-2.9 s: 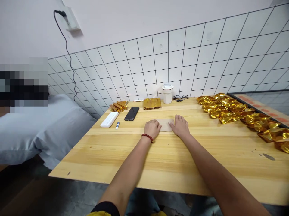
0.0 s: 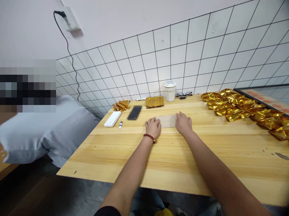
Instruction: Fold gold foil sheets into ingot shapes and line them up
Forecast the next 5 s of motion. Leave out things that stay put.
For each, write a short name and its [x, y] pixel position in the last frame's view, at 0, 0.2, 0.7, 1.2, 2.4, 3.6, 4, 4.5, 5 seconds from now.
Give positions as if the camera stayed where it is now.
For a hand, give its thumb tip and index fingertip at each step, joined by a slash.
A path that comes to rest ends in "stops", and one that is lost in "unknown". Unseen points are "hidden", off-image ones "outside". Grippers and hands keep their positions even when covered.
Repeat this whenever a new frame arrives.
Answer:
left hand: [159, 124]/[161, 122] [160, 124]/[163, 122] [160, 126]/[164, 125] [160, 125]/[164, 125] [159, 125]/[163, 125] [171, 129]/[170, 124] [163, 124]/[164, 125] [159, 124]/[160, 125] [158, 123]/[159, 124]
right hand: [178, 119]/[176, 114] [166, 124]/[164, 119] [169, 120]/[169, 123] [175, 120]/[176, 115] [177, 119]/[177, 114] [177, 118]/[176, 116] [177, 118]/[176, 116] [177, 119]/[176, 116] [175, 117]/[176, 116]

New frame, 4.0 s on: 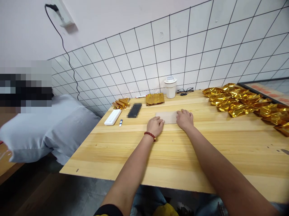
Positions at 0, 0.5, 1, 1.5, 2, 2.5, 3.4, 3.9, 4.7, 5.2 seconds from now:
left hand: [163, 121]/[164, 123] [159, 121]/[160, 122] [159, 121]/[159, 121] [159, 121]/[159, 121] [172, 128]/[171, 119] [175, 131]/[175, 122] [175, 131]/[171, 121] [174, 130]/[171, 121] [175, 131]/[171, 121] [171, 125]/[167, 121]

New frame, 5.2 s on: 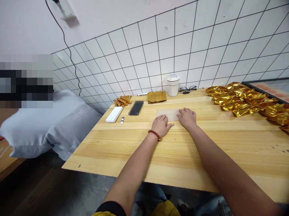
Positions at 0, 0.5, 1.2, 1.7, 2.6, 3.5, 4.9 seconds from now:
left hand: [173, 124]/[169, 120] [165, 119]/[164, 122] [163, 118]/[163, 122] [163, 119]/[160, 115] [162, 120]/[156, 105] [162, 115]/[159, 114] [161, 113]/[158, 115]
right hand: [178, 114]/[179, 111] [181, 114]/[179, 111] [181, 114]/[178, 111] [182, 116]/[178, 110] [183, 115]/[180, 108] [176, 112]/[177, 109] [177, 116]/[174, 115]

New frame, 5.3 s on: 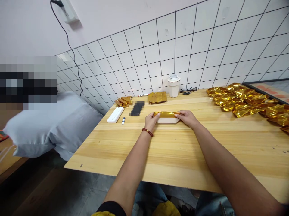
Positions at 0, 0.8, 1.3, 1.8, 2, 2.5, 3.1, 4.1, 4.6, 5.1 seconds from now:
gold foil sheet with paper backing: [167, 117] [167, 116] [163, 114] [162, 114] [162, 115] [162, 114] [163, 115] [176, 113] stops
left hand: [162, 114]/[159, 115] [163, 115]/[160, 113] [168, 118]/[165, 115] [167, 116]/[164, 116] [161, 111]/[158, 113] [164, 114]/[160, 114] [167, 117]/[164, 116] [171, 118]/[166, 121] [172, 119]/[167, 122] [172, 119]/[165, 124]
right hand: [174, 115]/[173, 116] [173, 117]/[175, 116] [171, 121]/[173, 122] [168, 122]/[172, 125] [168, 122]/[172, 123] [174, 114]/[174, 116] [170, 120]/[171, 120] [170, 121]/[169, 116] [172, 119]/[171, 115] [169, 124]/[169, 119]

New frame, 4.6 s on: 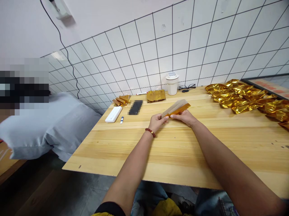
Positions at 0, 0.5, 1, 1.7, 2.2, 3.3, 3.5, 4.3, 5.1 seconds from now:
gold foil sheet with paper backing: [176, 109] [175, 111] [176, 110] [172, 110] [167, 109] [163, 110] [163, 111] stops
left hand: [170, 117]/[166, 120] [171, 117]/[164, 122] [170, 118]/[166, 121] [165, 113]/[164, 114] [163, 110]/[161, 113] [162, 110]/[160, 115] [162, 110]/[160, 115] [161, 109]/[161, 113] [162, 109]/[162, 114]
right hand: [170, 117]/[170, 113] [168, 123]/[168, 118] [169, 119]/[169, 115] [172, 115]/[171, 110] [173, 112]/[172, 112] [173, 115]/[173, 112] [173, 114]/[172, 111] [170, 116]/[170, 114] [169, 118]/[174, 117]

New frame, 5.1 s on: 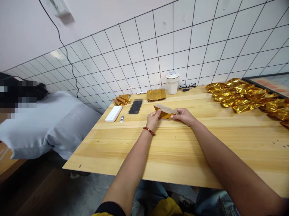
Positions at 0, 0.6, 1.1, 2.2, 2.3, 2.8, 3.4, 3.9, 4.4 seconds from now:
gold foil sheet with paper backing: [165, 111] [167, 111] [170, 112] [169, 129] [169, 129] [169, 128] [169, 126] [165, 118] [162, 115]
left hand: [162, 109]/[163, 113] [164, 110]/[164, 115] [168, 116]/[165, 117] [170, 115]/[166, 120] [169, 115]/[165, 120] [169, 113]/[162, 120] [169, 114]/[165, 119] [163, 110]/[162, 113] [161, 109]/[160, 111]
right hand: [170, 117]/[174, 116] [171, 112]/[175, 111] [173, 109]/[174, 111] [167, 119]/[169, 121] [167, 118]/[170, 122] [166, 118]/[172, 120] [168, 115]/[172, 118] [170, 113]/[170, 115] [167, 120]/[168, 119]

